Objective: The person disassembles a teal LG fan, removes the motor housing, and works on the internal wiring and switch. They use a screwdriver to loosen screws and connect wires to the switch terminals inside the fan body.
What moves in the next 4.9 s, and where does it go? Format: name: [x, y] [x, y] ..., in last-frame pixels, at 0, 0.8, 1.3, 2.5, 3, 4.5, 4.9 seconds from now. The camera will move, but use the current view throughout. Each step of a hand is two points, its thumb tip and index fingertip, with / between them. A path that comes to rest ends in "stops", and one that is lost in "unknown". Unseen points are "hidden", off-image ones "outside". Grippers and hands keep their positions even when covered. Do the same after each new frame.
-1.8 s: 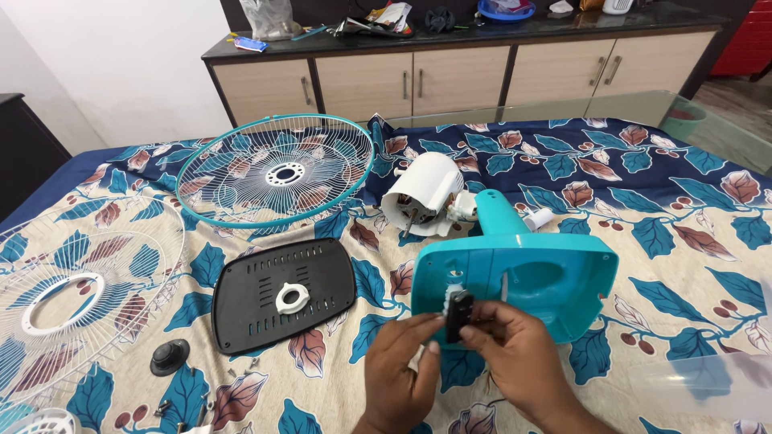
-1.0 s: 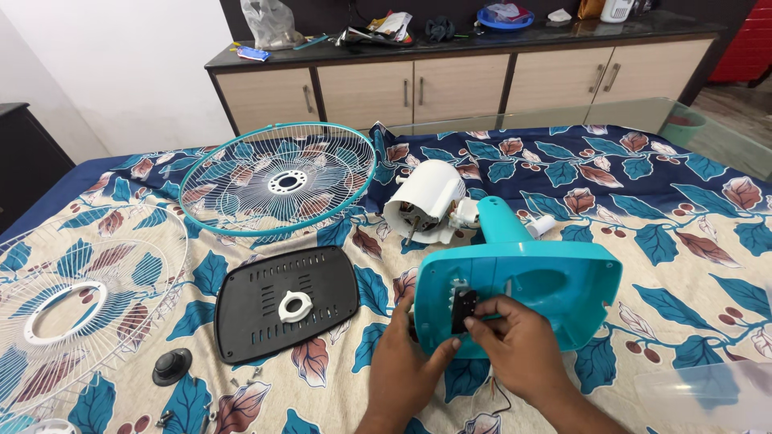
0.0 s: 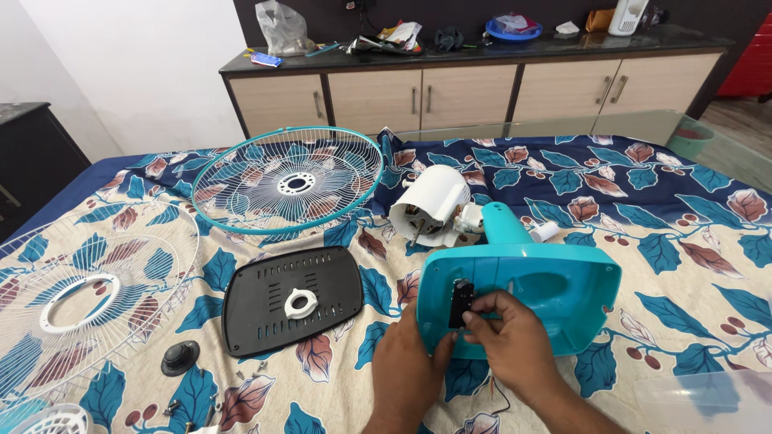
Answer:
left hand: [454, 337]/[419, 301] [455, 343]/[415, 307] [449, 350]/[408, 298] [177, 430]/[170, 415] [181, 426]/[160, 411] [144, 410]/[153, 388] [166, 396]/[162, 378]
right hand: [466, 316]/[468, 313] [457, 349]/[467, 326] [465, 352]/[475, 343] [260, 360]/[260, 352] [248, 382]/[242, 364] [281, 350]/[269, 343] [301, 328]/[291, 325]

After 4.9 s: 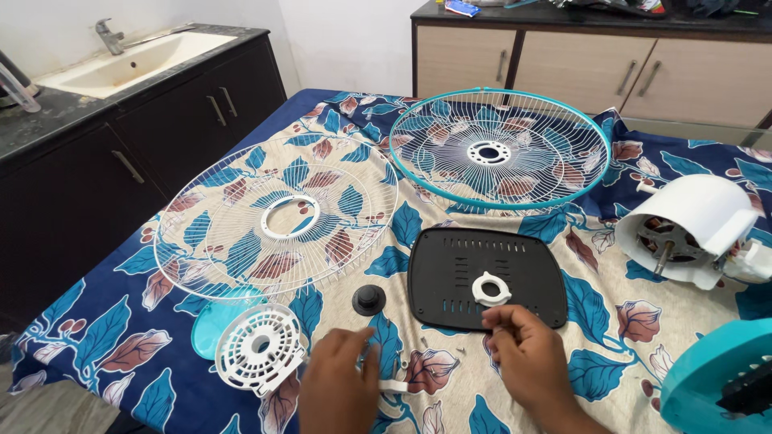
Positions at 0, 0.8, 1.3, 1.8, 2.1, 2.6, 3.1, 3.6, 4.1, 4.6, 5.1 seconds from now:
left hand: [374, 348]/[371, 328] [383, 346]/[382, 336] [382, 378]/[379, 369] [576, 424]/[574, 410] outside outside/[660, 423] outside/[681, 429] outside outside outside outside/[718, 431]
right hand: [496, 328]/[485, 320] [485, 330]/[478, 325] [448, 403]/[451, 358] outside outside outside outside outside outside outside outside

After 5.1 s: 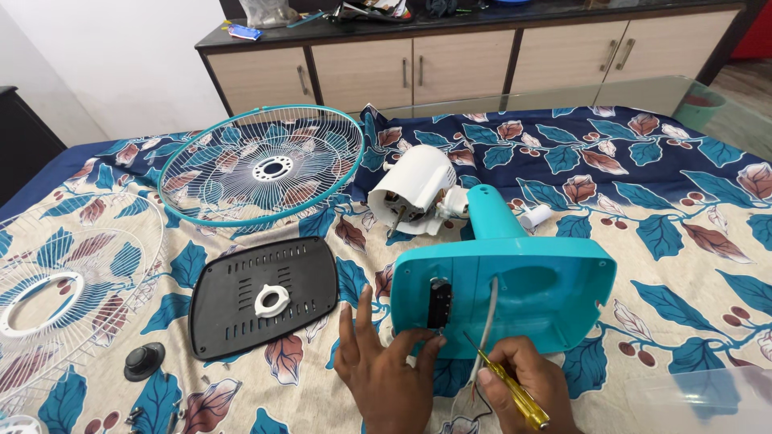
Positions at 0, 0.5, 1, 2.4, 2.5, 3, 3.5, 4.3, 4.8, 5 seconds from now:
yellow-handled screwdriver: [505, 380] [491, 389] [489, 379] [469, 394] [468, 400] [452, 410] [447, 412] stops
left hand: [443, 344]/[427, 334] [438, 341]/[425, 330] [438, 341]/[427, 330] [429, 356]/[422, 336] [418, 360]/[403, 344] outside/[455, 422] outside outside outside outside
right hand: [485, 371]/[494, 365] [471, 387]/[479, 374] [472, 380]/[479, 372] [446, 400]/[459, 375] [442, 407]/[458, 381] [447, 411]/[453, 383] [465, 412]/[454, 424] [447, 398]/[439, 407] [455, 397]/[434, 409] [447, 394]/[435, 409]

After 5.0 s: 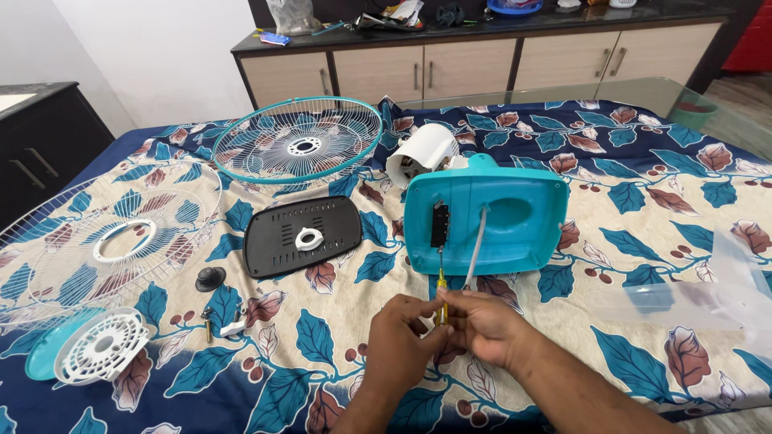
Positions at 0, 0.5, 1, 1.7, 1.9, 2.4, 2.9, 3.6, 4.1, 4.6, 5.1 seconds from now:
left hand: [448, 330]/[441, 300] [437, 312]/[430, 312] [434, 310]/[422, 306] [444, 309]/[430, 301] [446, 310]/[417, 298] [450, 317]/[421, 295] [449, 314]/[425, 294] [441, 312]/[414, 289] [409, 266]/[388, 261] [417, 251]/[413, 229] [416, 250]/[414, 232]

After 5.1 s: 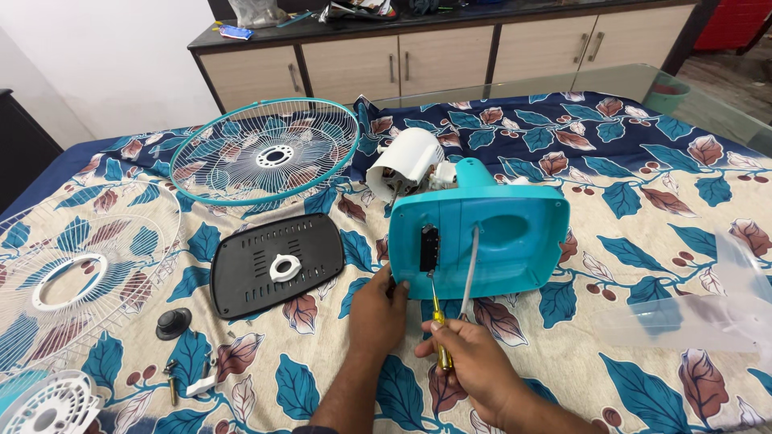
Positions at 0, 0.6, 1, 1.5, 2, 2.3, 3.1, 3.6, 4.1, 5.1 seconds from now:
yellow-handled screwdriver: [439, 324] [437, 324] [434, 324] [431, 319] [431, 322] [430, 331] [494, 296] [513, 280] [507, 280] [472, 345]
grey cable with wire ends: [470, 271] [470, 271] [470, 271] [470, 271] [470, 271] [470, 271] [476, 273] [494, 265] [494, 265] [487, 257]
left hand: [405, 283]/[401, 261] [405, 282]/[401, 261] [403, 286]/[401, 261] [403, 286]/[402, 259] [404, 287]/[402, 260] [405, 287]/[402, 259] [456, 308]/[431, 311] [451, 307]/[449, 300] [450, 319]/[447, 298] [436, 298]/[434, 291]
right hand: [437, 325]/[423, 331] [435, 321]/[421, 328] [432, 321]/[430, 327] [444, 313]/[426, 311] [434, 305]/[423, 318] [424, 319]/[422, 330] [467, 306]/[470, 303] [480, 291]/[478, 291] [475, 289]/[477, 289] [456, 312]/[455, 279]

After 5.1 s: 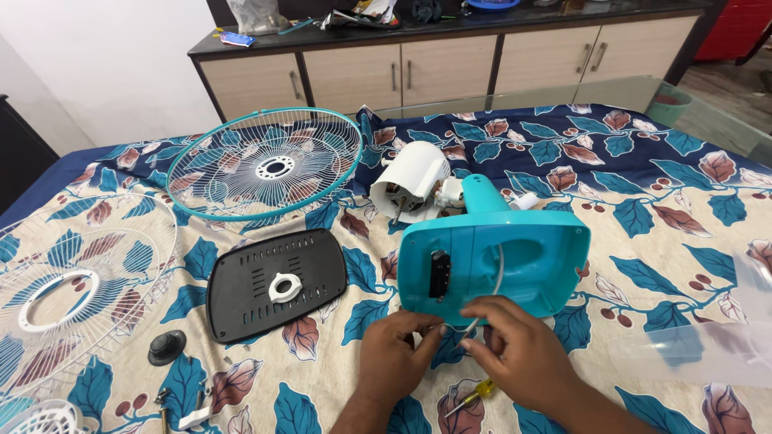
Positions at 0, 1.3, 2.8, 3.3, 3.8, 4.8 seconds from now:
grey cable with wire ends: [497, 286] [502, 288] [504, 268] [502, 265] [500, 269] [502, 262]
left hand: [443, 331]/[441, 323] [447, 329]/[442, 331] [401, 301]/[392, 294] stops
right hand: [465, 348]/[463, 311] [455, 337]/[457, 326] [453, 293]/[454, 298] [447, 293]/[450, 281] [448, 293]/[452, 291] [453, 289]/[449, 289]

